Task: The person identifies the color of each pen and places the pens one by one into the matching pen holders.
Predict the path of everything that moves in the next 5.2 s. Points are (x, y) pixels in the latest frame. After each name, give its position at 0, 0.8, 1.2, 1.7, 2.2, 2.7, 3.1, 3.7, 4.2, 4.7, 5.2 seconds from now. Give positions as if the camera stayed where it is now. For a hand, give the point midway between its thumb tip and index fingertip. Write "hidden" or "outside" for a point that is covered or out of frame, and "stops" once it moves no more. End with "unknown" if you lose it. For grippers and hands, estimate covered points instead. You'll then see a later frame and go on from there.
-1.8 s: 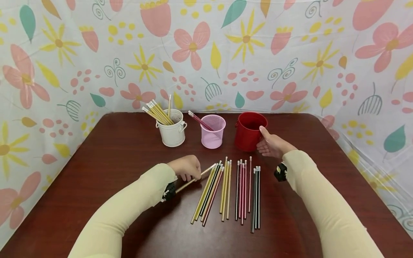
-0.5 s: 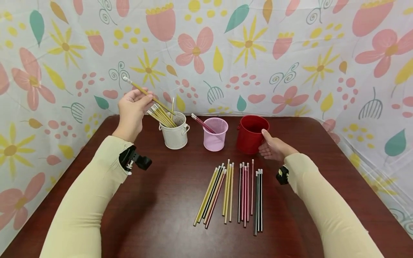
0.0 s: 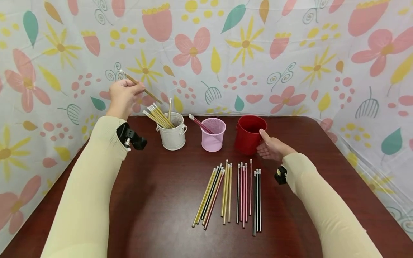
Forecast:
yellow pencil: (141, 87) (160, 112) (162, 118) hidden hidden hidden hidden hidden hidden hidden hidden
yellow pencil: (204, 197) (204, 197) (204, 197) (204, 197) (204, 197) (204, 197) (203, 198) (196, 167) (181, 132) (151, 105) (148, 107)
left hand: (149, 84) (169, 111) (173, 120) (164, 121) (199, 161) (216, 179) (215, 182) (214, 158) (189, 121) (152, 96) (148, 100)

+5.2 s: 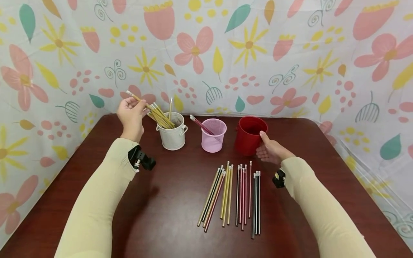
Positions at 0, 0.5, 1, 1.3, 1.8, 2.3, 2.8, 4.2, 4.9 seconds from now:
yellow pencil: (148, 108) (157, 117) hidden hidden hidden hidden hidden hidden hidden
yellow pencil: (208, 197) (208, 197) (208, 197) (208, 197) (208, 197) (206, 198) (212, 177) (151, 102) (154, 117)
left hand: (149, 100) (160, 113) (166, 126) (188, 148) (215, 185) (216, 189) (219, 173) (158, 99) (165, 118)

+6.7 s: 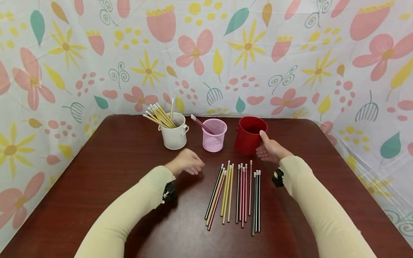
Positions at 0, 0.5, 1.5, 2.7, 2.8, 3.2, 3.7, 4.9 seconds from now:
black pencil: (214, 191) (214, 191) hidden (245, 123) (245, 125) (245, 130) (240, 122) (240, 122)
yellow pencil: (216, 197) (216, 197) (216, 197) (216, 197) (216, 197) (216, 197) (216, 197) (212, 176)
left hand: (209, 165) (220, 181) unknown

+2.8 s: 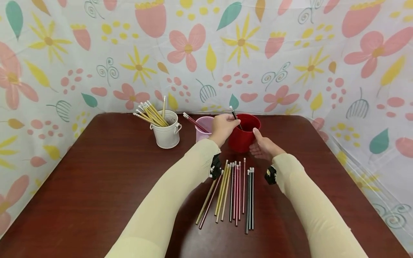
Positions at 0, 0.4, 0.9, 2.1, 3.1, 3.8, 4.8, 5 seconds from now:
yellow pencil: (207, 199) (207, 199) (207, 199) (205, 175) (149, 107) (151, 120) hidden hidden
left hand: (246, 120) (245, 122) (225, 167) (214, 155) (149, 98) (153, 116) (212, 182) (217, 186)

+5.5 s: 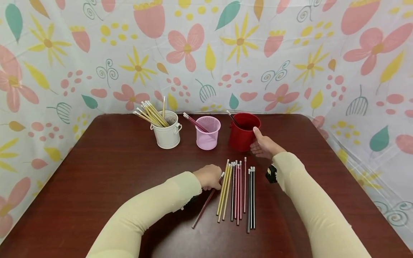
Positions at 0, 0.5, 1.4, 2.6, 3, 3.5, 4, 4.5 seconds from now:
red pencil: (208, 201) (214, 127) (197, 121) (197, 124) hidden hidden hidden hidden
yellow pencil: (223, 188) (223, 188) (223, 188) (223, 188) (217, 188) (205, 170) (170, 117) (142, 107)
left hand: (223, 185) (216, 126) (203, 120) (227, 183) (225, 183) (213, 168) (180, 117) (154, 109)

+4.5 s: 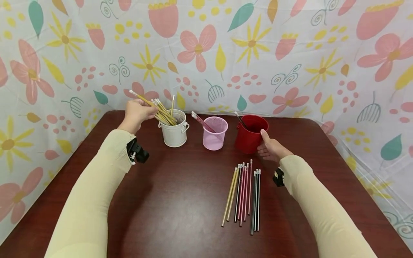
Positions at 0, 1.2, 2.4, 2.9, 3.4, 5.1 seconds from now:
yellow pencil: (152, 105) (160, 118) hidden hidden hidden hidden
red pencil: (250, 186) (250, 186) (250, 186) (250, 186) (250, 186) (235, 105)
left hand: (163, 107) (169, 123) (176, 133) stops
right hand: (267, 139) (267, 140) (266, 140) (266, 141) (259, 169) (245, 97)

